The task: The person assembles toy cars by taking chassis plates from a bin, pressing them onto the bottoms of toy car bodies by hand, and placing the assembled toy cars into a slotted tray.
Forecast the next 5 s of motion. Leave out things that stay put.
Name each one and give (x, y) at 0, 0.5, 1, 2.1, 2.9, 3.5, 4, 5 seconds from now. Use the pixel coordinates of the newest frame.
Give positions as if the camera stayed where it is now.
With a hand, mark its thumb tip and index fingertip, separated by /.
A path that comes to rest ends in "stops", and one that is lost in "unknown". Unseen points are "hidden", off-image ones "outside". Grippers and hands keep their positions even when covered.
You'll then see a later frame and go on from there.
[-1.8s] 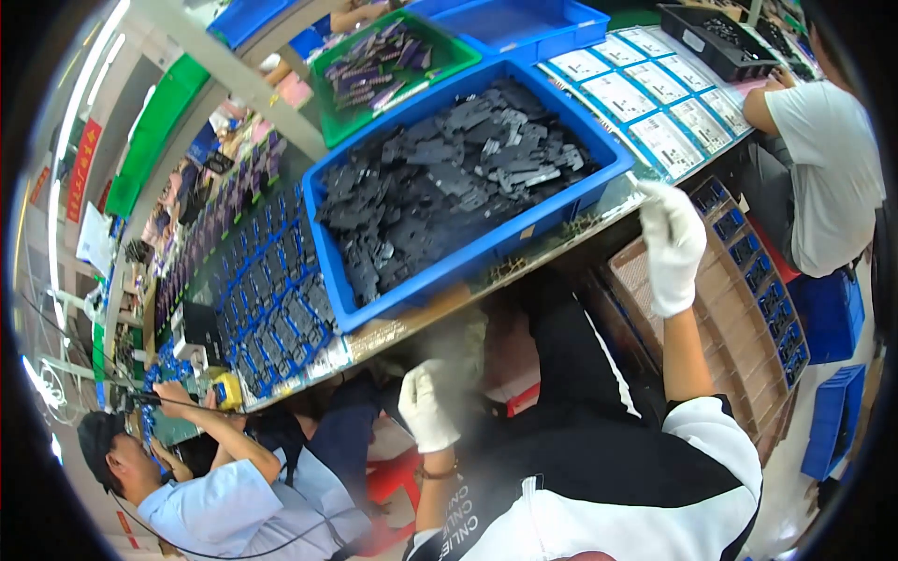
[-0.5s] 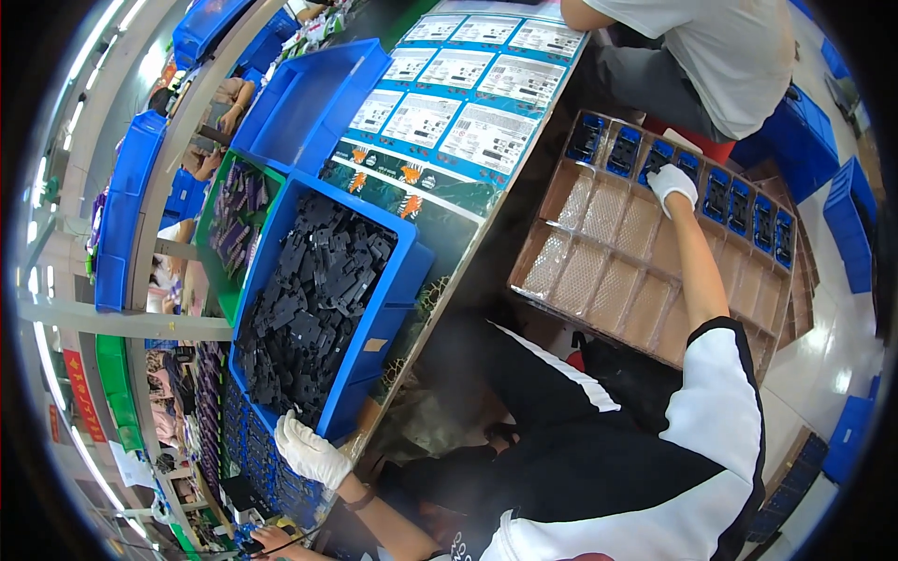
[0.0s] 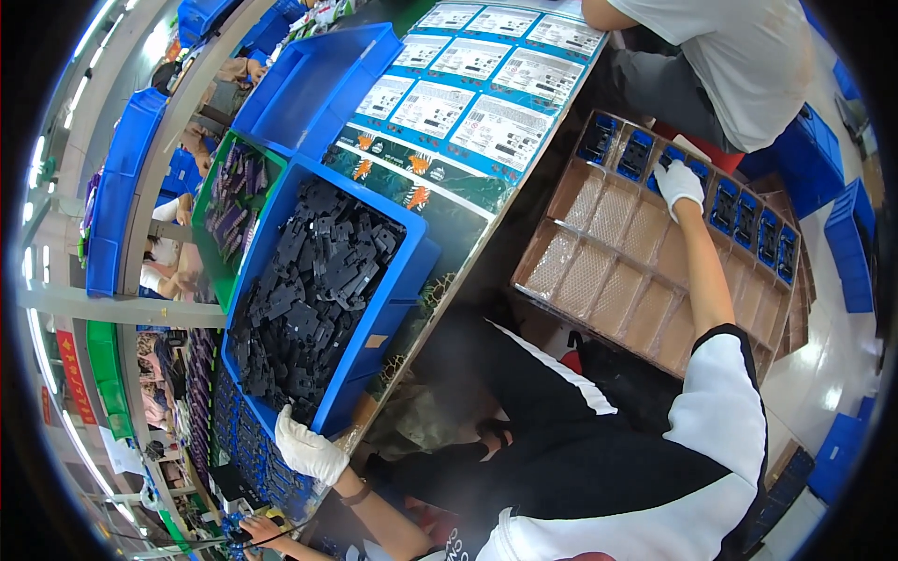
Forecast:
blue toy car body: (668, 167) (667, 162) (559, 239) (421, 459) (413, 465) (401, 473) (398, 471) (411, 468)
left hand: (291, 422)/(286, 411) (293, 423)/(287, 410) (369, 407)/(401, 381) (393, 456)/(430, 432) (385, 462)/(420, 434) (383, 476)/(401, 433) (370, 488)/(390, 446) (380, 482)/(403, 441)
right hand: (659, 166)/(672, 171) (654, 166)/(675, 155) (591, 273)/(550, 209) (419, 433)/(396, 430) (405, 444)/(379, 439) (408, 510)/(382, 464) (451, 493)/(418, 488) (450, 476)/(419, 472)

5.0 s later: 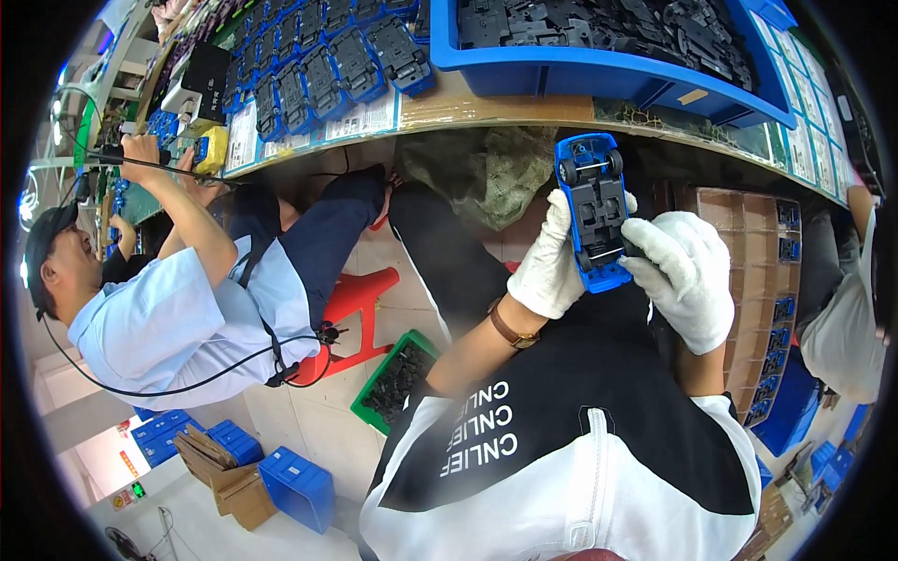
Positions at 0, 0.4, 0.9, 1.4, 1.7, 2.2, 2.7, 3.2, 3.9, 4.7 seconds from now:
blue toy car body: (595, 213) (589, 208) (570, 192) (538, 196) (541, 180) (525, 168) (532, 158) (517, 170) (508, 178) (509, 188)
black chassis plate: hidden hidden hidden (646, 18) (645, 73) (580, 109) (524, 151) (517, 170) (508, 178) (509, 189)
left hand: (544, 189)/(609, 180) (535, 189)/(606, 176) (529, 191)/(565, 156) (496, 193)/(540, 160) (488, 172)/(544, 141) (451, 165)/(522, 121) (484, 178)/(535, 135) (503, 163)/(506, 137) (504, 174)/(492, 147) (492, 164)/(491, 153)
right hand: (632, 266)/(634, 230) (630, 256)/(629, 222) (592, 32)/(602, 12) (665, 16)/(663, 10) (658, 57)/(656, 43) (622, 158)/(624, 108) (544, 202)/(545, 153) (575, 195)/(579, 148) (551, 212)/(555, 165) (561, 214)/(559, 175)

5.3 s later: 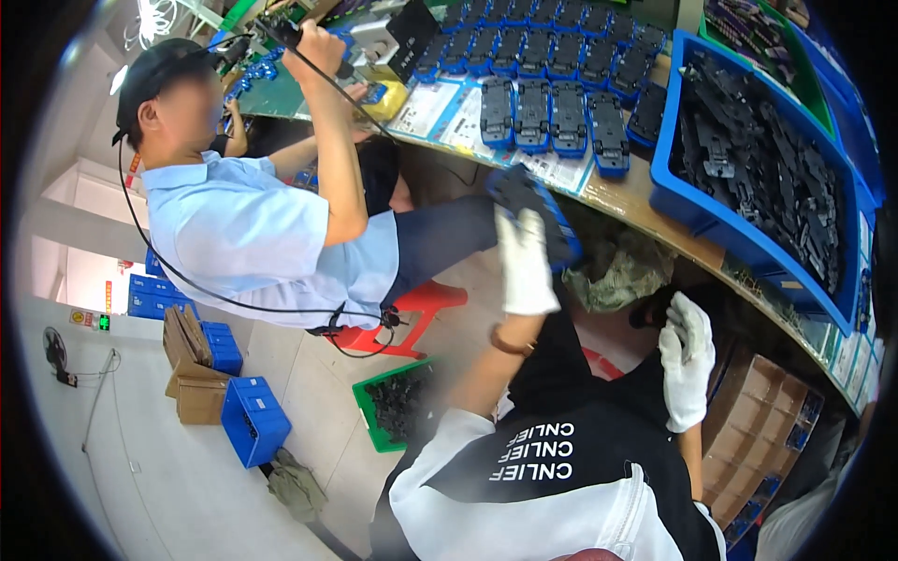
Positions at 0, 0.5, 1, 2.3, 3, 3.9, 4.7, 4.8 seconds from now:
blue toy car body: (535, 217) hidden hidden hidden hidden (470, 104) stops
black chassis plate: (532, 216) hidden hidden hidden hidden (469, 101) stops
blue toy car body: hidden hidden (738, 528) (723, 529) (771, 447) (680, 266) (680, 299) (681, 303)
left hand: (528, 213)/(507, 190) (375, 110)/(379, 92) (443, 99)/(441, 95) (518, 86)/(524, 79) (725, 413)/(759, 369) (663, 286)/(671, 236) (651, 269)/(699, 266) (654, 271)/(701, 270)
right hand: (668, 331)/(678, 300) (720, 381)/(725, 371) (716, 536)/(718, 536) (727, 532)/(727, 527) (776, 465)/(783, 446) (747, 375)/(745, 358) (828, 206)/(822, 209) (832, 206)/(824, 206)

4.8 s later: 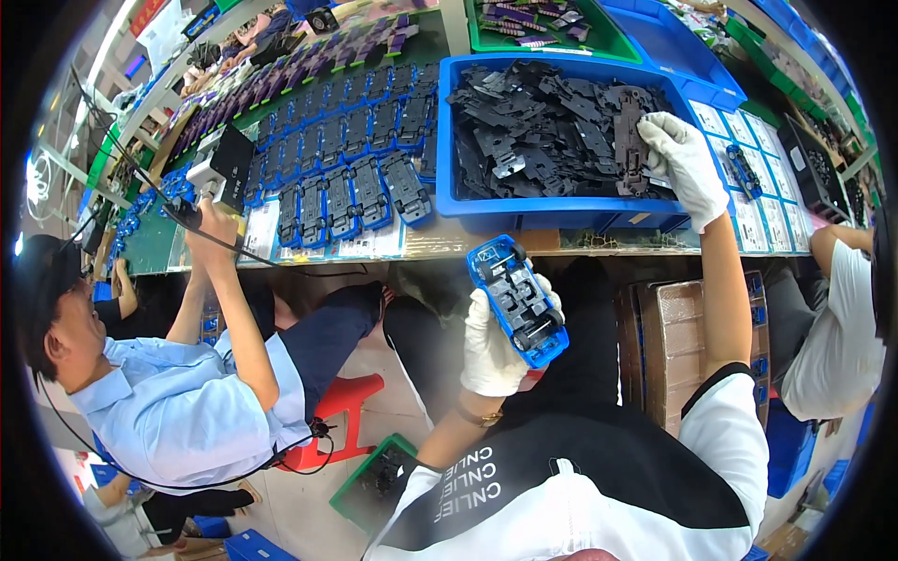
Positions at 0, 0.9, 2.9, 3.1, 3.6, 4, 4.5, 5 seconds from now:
blue toy car body: (518, 302) (506, 297) (491, 293) (485, 290) (340, 242) (277, 221) (291, 217) (291, 217)
black chassis plate: (631, 143) (617, 186) (491, 293) (486, 288) (341, 240) (278, 218) (290, 214) (290, 214)
blue toy car body: (742, 171) (742, 171) (742, 171) (742, 171) (742, 171) (742, 171) (743, 167) (627, 238)
left hand: (471, 290)/(526, 264) (438, 291)/(511, 256) (488, 290)/(469, 265) (471, 291)/(458, 268) (267, 236)/(250, 225) (266, 216)/(260, 204) (318, 230)/(307, 208) (608, 270)/(617, 224)
right hand: (644, 128)/(638, 134) (639, 192)/(623, 174) (524, 321)/(527, 275) (536, 315)/(534, 278) (661, 292)/(659, 276) (745, 216)/(772, 204) (738, 188)/(763, 165) (642, 281)/(659, 191)

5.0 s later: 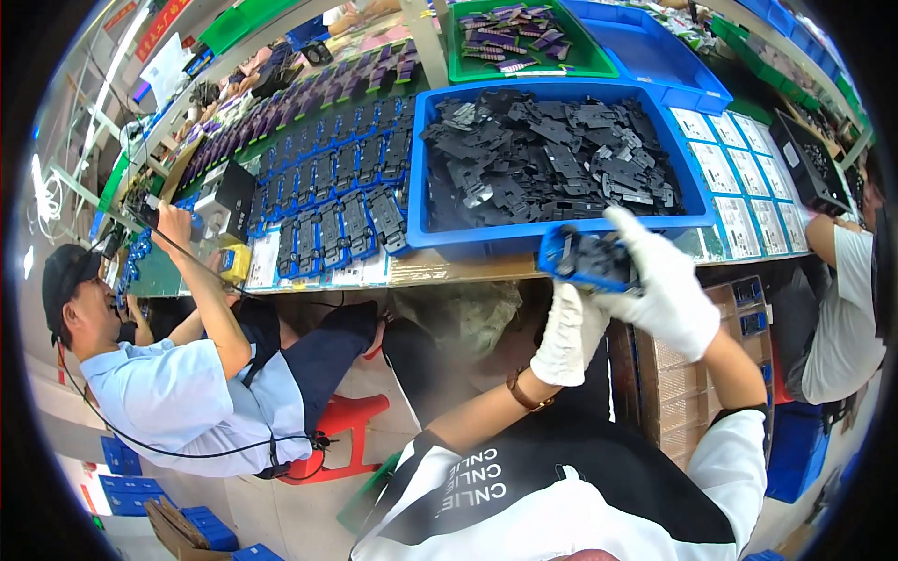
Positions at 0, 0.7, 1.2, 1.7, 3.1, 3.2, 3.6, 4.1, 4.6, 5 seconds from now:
blue toy car body: (589, 259) (504, 296) (488, 291) (470, 296) (414, 303) (412, 305) (428, 310) (388, 311) (394, 327) (394, 326)
black chassis plate: hidden (563, 158) (501, 248) (467, 296) (411, 307) (410, 309) (426, 314) (384, 314) (389, 329) (390, 328)
left hand: (567, 292)/(585, 245) (431, 299)/(484, 271) (416, 297)/(471, 261) (466, 298)/(470, 272) (410, 296)/(391, 285) (412, 297)/(396, 285) (424, 303)/(402, 295) (363, 309)/(360, 292) (372, 328)/(364, 307) (376, 323)/(373, 302)
right hand: (606, 301)/(617, 211) (556, 167)/(569, 144) (538, 287)/(521, 237) (504, 325)/(475, 287) (434, 306)/(421, 293) (431, 310)/(422, 293) (454, 312)/(442, 296) (443, 286)/(418, 287) (439, 318)/(429, 299) (430, 329)/(429, 301)

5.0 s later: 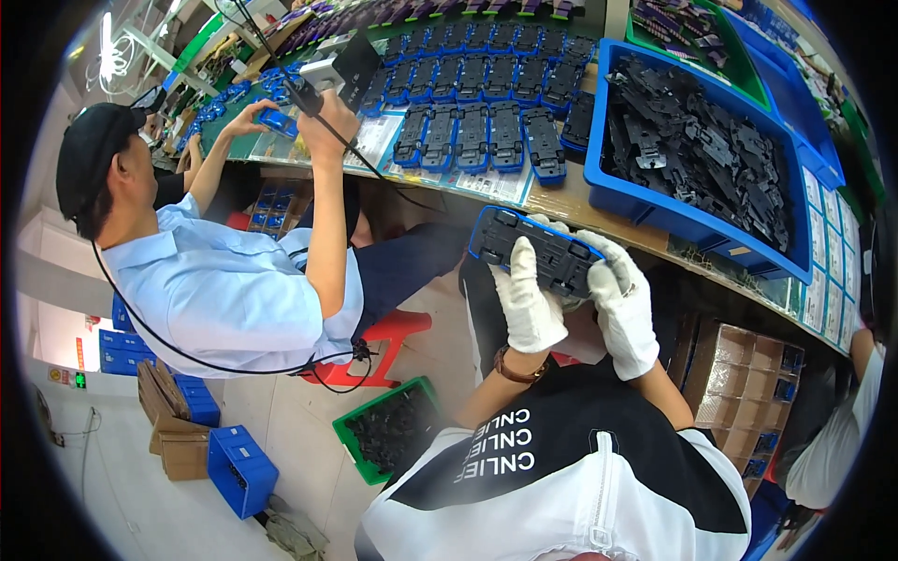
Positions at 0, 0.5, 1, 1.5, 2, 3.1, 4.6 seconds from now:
blue toy car body: (536, 252) (530, 254) (532, 261) (534, 273) (525, 265) (521, 276) (545, 276)
black chassis plate: (536, 254) (530, 257) (530, 265) (533, 274) (524, 267) (517, 281) (544, 278)
left hand: (525, 243)/(521, 219) (532, 247)/(505, 223) (549, 258)/(511, 229) (563, 274)/(522, 242) (539, 260)/(521, 234) (540, 269)/(527, 245) (535, 269)/(518, 246)
right hand: (588, 270)/(583, 240) (573, 290)/(579, 239) (578, 289)/(579, 248) (590, 284)/(581, 263) (583, 280)/(571, 261) (573, 307)/(573, 267) (577, 306)/(578, 274)

